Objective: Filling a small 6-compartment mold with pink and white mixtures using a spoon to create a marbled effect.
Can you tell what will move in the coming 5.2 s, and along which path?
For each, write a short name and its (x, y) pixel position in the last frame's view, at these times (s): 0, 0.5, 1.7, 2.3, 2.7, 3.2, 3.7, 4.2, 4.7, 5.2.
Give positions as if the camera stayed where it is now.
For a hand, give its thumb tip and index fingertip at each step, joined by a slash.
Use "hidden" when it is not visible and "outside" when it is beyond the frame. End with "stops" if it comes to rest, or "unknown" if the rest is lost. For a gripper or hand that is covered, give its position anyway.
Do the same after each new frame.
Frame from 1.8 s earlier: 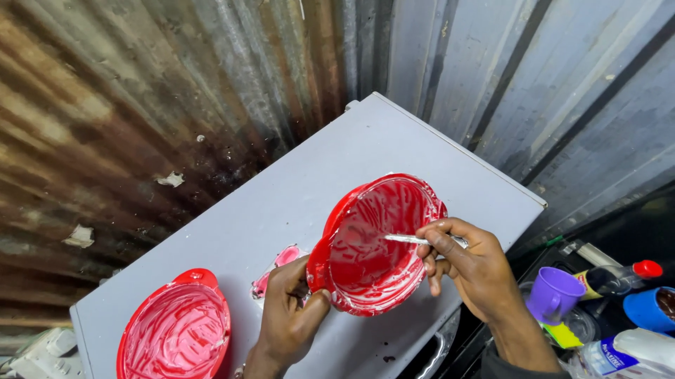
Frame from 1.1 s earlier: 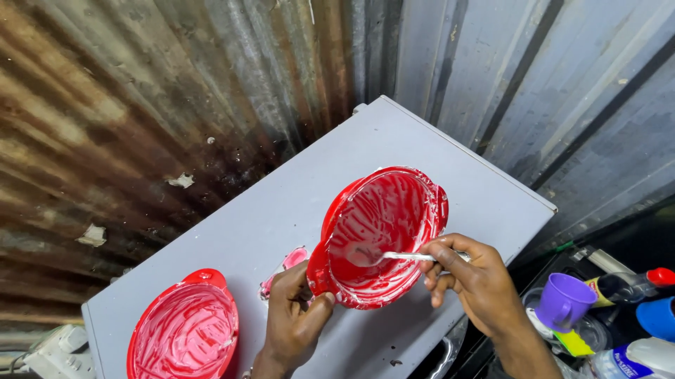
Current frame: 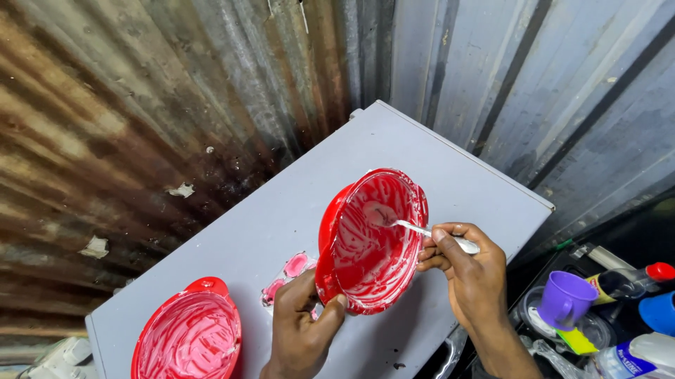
red bowl with white mixture: (371, 241) (375, 256) (370, 251) (368, 247) (367, 249) (369, 253) (375, 261) (380, 267) (372, 253) (356, 249)
metal spoon: (420, 231) (411, 210) (402, 213) (412, 209) (406, 209) (399, 208) (387, 211) (381, 216) (384, 220) (406, 211)
left hand: (342, 296)/(353, 287) (340, 300)/(346, 297) (334, 297)/(341, 297) (330, 291)/(334, 291) (327, 289)/(333, 287) (316, 276)/(321, 275) (319, 278)/(324, 278) (316, 283)/(312, 284) (312, 277)/(307, 280) (311, 267)/(304, 268)
right hand: (436, 231)/(434, 231) (432, 205)/(429, 206) (430, 220)/(418, 213) (435, 210)/(424, 209) (426, 210)/(416, 207) (416, 202)/(406, 204) (402, 199)/(397, 207) (396, 201)/(394, 209) (405, 209)/(392, 212) (421, 201)/(416, 208)

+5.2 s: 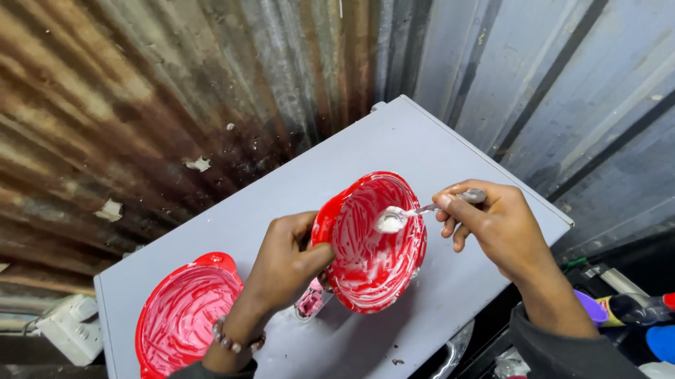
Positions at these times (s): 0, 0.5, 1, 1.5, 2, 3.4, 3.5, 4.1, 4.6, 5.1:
red bowl with white mixture: (370, 242) (366, 246) (366, 239) (367, 224) (377, 227) (376, 230) (377, 229) (392, 214) (418, 225) (421, 223)
metal spoon: (424, 210) (389, 208) (387, 221) (401, 213) (405, 197) (413, 219) (405, 223) (433, 204) (459, 221) (359, 265)
left hand: (324, 255)/(316, 255) (324, 252)/(311, 252) (322, 254)/(340, 255) (322, 262)/(336, 259) (330, 266)/(334, 271) (328, 267)/(348, 261) (330, 271)/(340, 269) (359, 262)/(363, 263) (409, 273)/(412, 255) (353, 331)/(352, 298)
right hand: (441, 200)/(434, 207) (394, 193)/(396, 210) (398, 196)/(405, 210) (422, 196)/(419, 208) (434, 193)/(420, 196) (434, 204)/(427, 214) (425, 207)/(417, 216) (470, 210)/(452, 205) (503, 242)/(489, 232) (391, 286)/(382, 275)

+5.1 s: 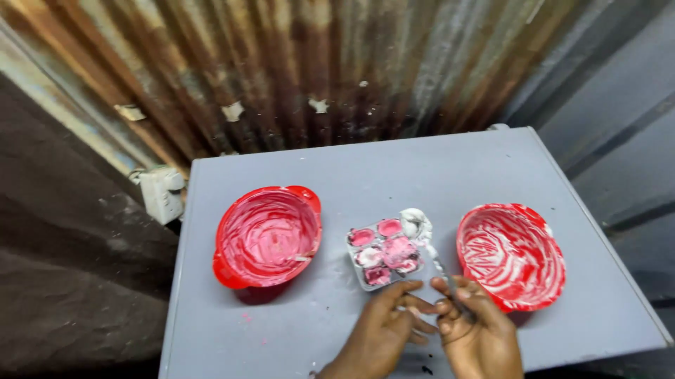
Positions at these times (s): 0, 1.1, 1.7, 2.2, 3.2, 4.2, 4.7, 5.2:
metal spoon: (437, 261) (235, 225) (311, 237) (350, 255) (349, 257) stops
wooden popsicle stick: (303, 258) (291, 255) (432, 253) (412, 269) (402, 268) (397, 264) (401, 269) (403, 265)
left hand: (413, 315)/(423, 286) (230, 248)/(239, 254) (290, 244)/(288, 256) (345, 255)/(345, 263) (338, 254)/(330, 267) (342, 259)/(333, 272) stops
right hand: (461, 296)/(457, 281) (306, 251)/(311, 257) (456, 272)/(449, 259) (440, 280)/(436, 268) (424, 274)/(417, 267) (423, 268)/(419, 263) (425, 274)/(418, 269) (428, 270)/(425, 271)

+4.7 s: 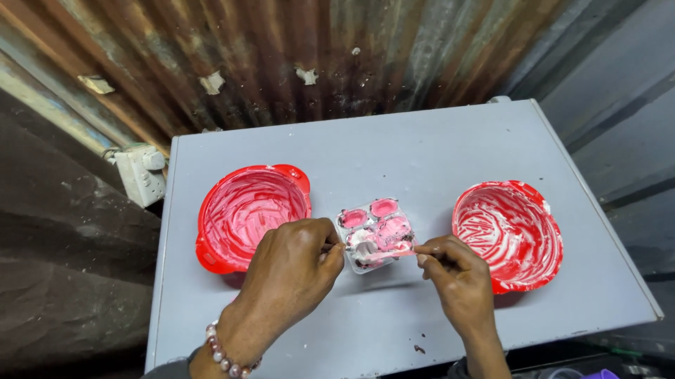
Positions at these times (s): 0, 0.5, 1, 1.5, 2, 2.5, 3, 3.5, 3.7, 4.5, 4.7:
metal spoon: (345, 246) (342, 249) (343, 249) (344, 247) (343, 254) (346, 257) (346, 255) (347, 255) (346, 255) (330, 237) (332, 239)
wooden popsicle stick: (397, 253) (399, 249) (400, 250) (401, 255) (394, 268) (367, 283) (363, 287) (365, 286) (370, 285) (388, 290) (407, 280)
left hand: (333, 250)/(325, 261) (330, 248)/(322, 259) (332, 249)/(324, 263) (330, 247)/(326, 256) (331, 258)/(328, 265) (332, 258)/(330, 264) (331, 255)/(330, 265) (331, 256)/(332, 267) (328, 253)/(329, 266) (309, 241)/(312, 254) (307, 244)/(316, 252)
right hand: (422, 258)/(415, 253) (424, 253)/(422, 255) (428, 254)/(420, 250) (427, 260)/(420, 255) (418, 280)/(420, 272) (378, 306)/(385, 307) (371, 315)/(376, 320) (367, 314)/(372, 320) (374, 310)/(377, 315) (399, 315)/(411, 325) (416, 307)/(422, 310)

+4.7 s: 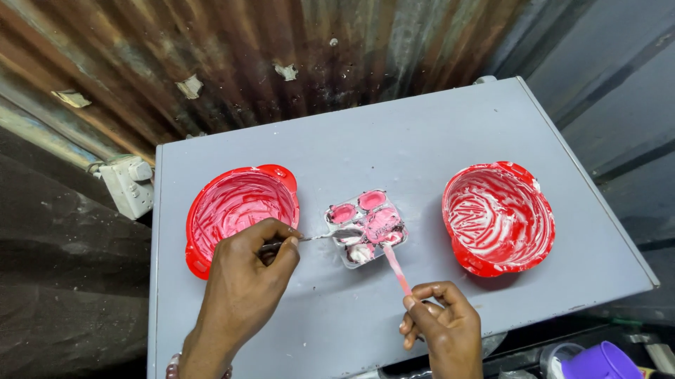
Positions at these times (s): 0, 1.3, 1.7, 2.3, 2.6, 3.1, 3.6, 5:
metal spoon: (314, 238) (308, 266) (301, 263) (309, 265) (310, 266) (294, 249) (285, 230) (310, 246)
wooden popsicle stick: (398, 272) (372, 267) (377, 276) (359, 261) (369, 258) (374, 270) (394, 274) (382, 259)
left hand: (289, 245)/(299, 252) (275, 285)/(296, 269) (267, 280)/(289, 266) (273, 281)/(295, 271) (274, 286)/(296, 278) (261, 272)/(279, 253) (253, 264)/(261, 230) (323, 280)/(335, 268)
right hand: (408, 298)/(414, 300) (379, 286)/(380, 284) (387, 298)/(388, 297) (373, 284)/(368, 280) (384, 281)/(380, 275) (382, 287)/(384, 287) (411, 298)/(412, 298) (403, 271)/(403, 268)

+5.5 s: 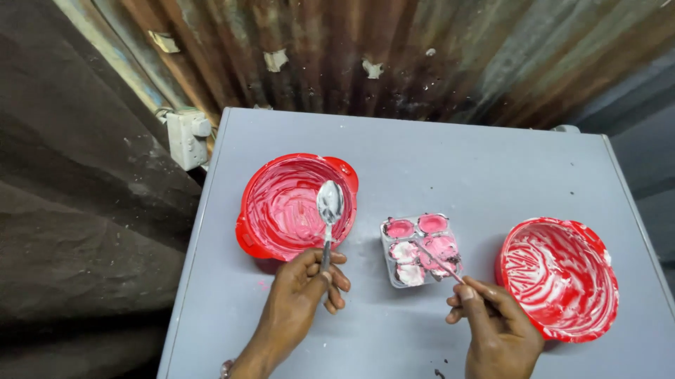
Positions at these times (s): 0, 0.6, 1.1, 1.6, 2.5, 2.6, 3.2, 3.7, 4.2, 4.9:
metal spoon: (328, 232) (329, 213) (368, 221) (265, 196) (379, 227) (417, 240) (515, 296) (528, 291) stops
wooden popsicle stick: (441, 264) (435, 276) (445, 293) (450, 285) (488, 294) (522, 305) (587, 349) (576, 321) (572, 330) (572, 330)
left hand: (328, 272)/(342, 262) (305, 238)/(323, 250) (353, 240)/(369, 243) (260, 225)/(266, 218) (370, 247)/(385, 244) (409, 261)/(412, 256) (544, 316)/(530, 298) (438, 340)/(441, 345) (365, 285)/(365, 278) (387, 263)/(388, 229)
right hand: (465, 287)/(467, 277) (452, 294)/(452, 287) (464, 317)/(464, 313) (469, 310)/(477, 301) (509, 329)/(509, 320) (540, 340)/(535, 332) outside (585, 338)/(585, 330) (593, 340)/(602, 338) (475, 281)/(469, 274)

